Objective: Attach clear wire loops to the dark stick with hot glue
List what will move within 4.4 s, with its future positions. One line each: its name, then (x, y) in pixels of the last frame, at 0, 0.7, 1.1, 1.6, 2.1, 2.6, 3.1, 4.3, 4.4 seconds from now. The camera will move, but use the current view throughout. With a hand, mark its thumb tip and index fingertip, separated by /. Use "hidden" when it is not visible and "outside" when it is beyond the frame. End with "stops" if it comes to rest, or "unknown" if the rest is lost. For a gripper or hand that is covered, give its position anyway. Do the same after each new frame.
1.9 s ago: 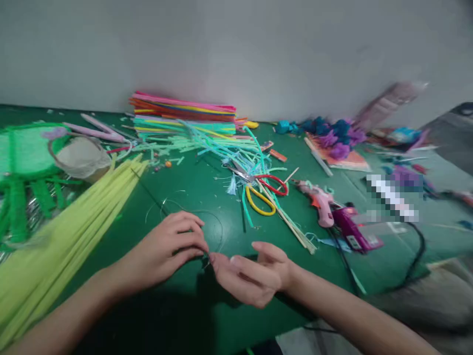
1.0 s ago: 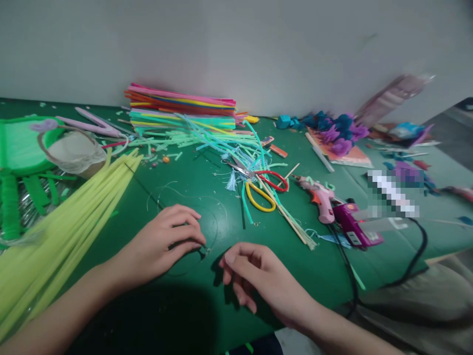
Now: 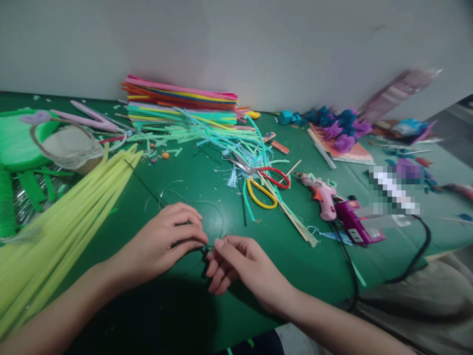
right hand: (214, 235)/(211, 259) (222, 230)/(212, 262) (224, 252)/(219, 246) (215, 252)/(215, 250) (214, 256)/(215, 248) (215, 252)/(215, 250) (217, 254)/(212, 255) (209, 249)/(220, 258) (210, 246)/(220, 260)

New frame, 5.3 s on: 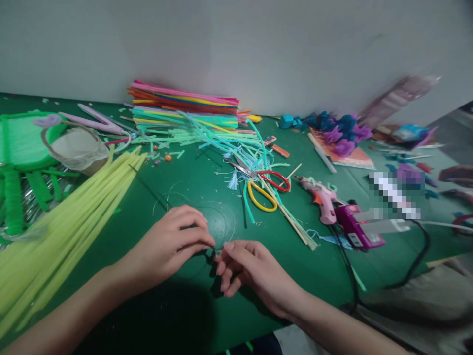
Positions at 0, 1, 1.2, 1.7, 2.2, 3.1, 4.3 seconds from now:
thin dark stick: (169, 209) (165, 210) (166, 210) (109, 212) hidden (172, 238) (173, 236)
clear wire loops: (214, 209) (212, 208) (213, 208) (227, 203) (207, 126) (222, 151) (204, 175)
left hand: (206, 243)/(215, 248) (205, 240)/(214, 245) (206, 241)/(214, 245) (194, 208)/(205, 210) unknown
right hand: (223, 238)/(218, 264) (227, 232)/(218, 256) (228, 232)/(219, 256) (236, 223)/(224, 236) (319, 184)/(282, 190) (259, 220)/(220, 212) (142, 296)/(145, 289)

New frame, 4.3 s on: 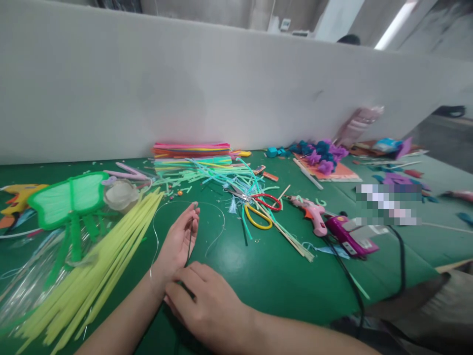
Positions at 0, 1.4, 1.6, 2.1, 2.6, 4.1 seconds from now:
thin dark stick: (188, 254) (181, 269) (180, 269) (179, 269) (179, 270) (193, 263)
clear wire loops: (208, 204) (203, 203) (202, 203) (202, 202) (202, 202) (222, 226)
left hand: (195, 211)/(195, 203) (188, 213)/(189, 204) (188, 213)/(189, 204) (187, 213)/(188, 204) (188, 212)/(189, 203) (210, 234)/(210, 224)
right hand: (170, 297)/(171, 294) (202, 291)/(198, 278) (202, 289)/(197, 278) (196, 295)/(206, 293) (200, 297)/(207, 294) (298, 200)/(317, 212)

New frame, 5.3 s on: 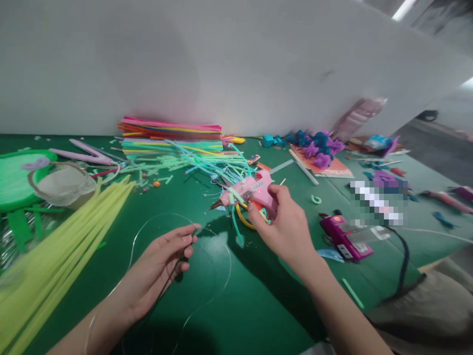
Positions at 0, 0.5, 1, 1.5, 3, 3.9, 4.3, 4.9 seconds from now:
pink hot glue gun: (250, 191) (239, 201) stops
left hand: (192, 239)/(194, 226) (198, 244)/(199, 233) stops
right hand: (251, 205)/(262, 194) (247, 214)/(250, 204) (249, 215)/(251, 202) (250, 215)/(251, 204) (250, 217)/(251, 206) stops

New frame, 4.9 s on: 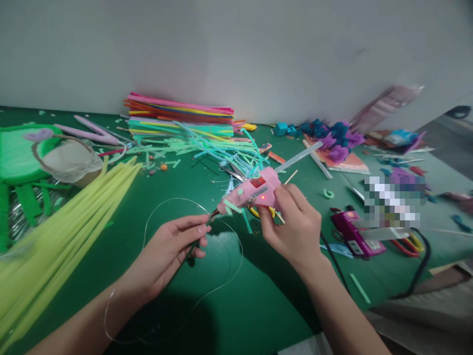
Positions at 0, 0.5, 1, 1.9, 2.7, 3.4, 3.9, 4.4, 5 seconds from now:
pink hot glue gun: (254, 190) (259, 189) (256, 189) (310, 188) (314, 194) stops
right hand: (264, 204)/(263, 196) (268, 202)/(268, 198) (264, 204)/(265, 197) (299, 186)/(307, 194) (235, 215)/(233, 217) (245, 201)/(231, 218) (244, 200)/(231, 218) (245, 199)/(233, 216) (236, 205)/(220, 216)

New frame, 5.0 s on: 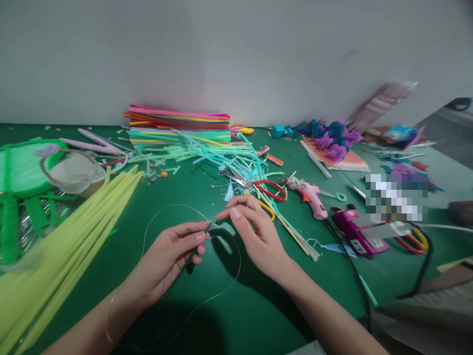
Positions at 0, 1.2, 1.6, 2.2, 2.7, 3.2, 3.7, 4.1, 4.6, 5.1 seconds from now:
thin dark stick: (184, 267) (184, 268) (183, 268) (184, 266) (188, 280) (193, 287) (195, 289) (194, 286) (192, 281) (193, 282)
clear wire loops: (215, 225) (214, 225) (213, 225) (214, 226) (224, 240) (231, 249) (231, 251) (230, 248) stops
left hand: (208, 236)/(209, 226) (208, 236)/(208, 226) (208, 235)/(208, 226) (208, 236)/(207, 226) (214, 251)/(212, 241) (221, 260)/(219, 250) (224, 262)/(221, 251) (222, 260)/(219, 248) (218, 254)/(218, 244) (218, 254)/(218, 247)
right hand: (233, 210)/(219, 220) (229, 212)/(212, 219) (227, 217)/(210, 220) (234, 208)/(215, 216) (218, 223)/(212, 233) (218, 232)/(220, 245) (219, 237)/(223, 245) (219, 236)/(222, 243) (219, 233)/(219, 238) (216, 233)/(219, 236)

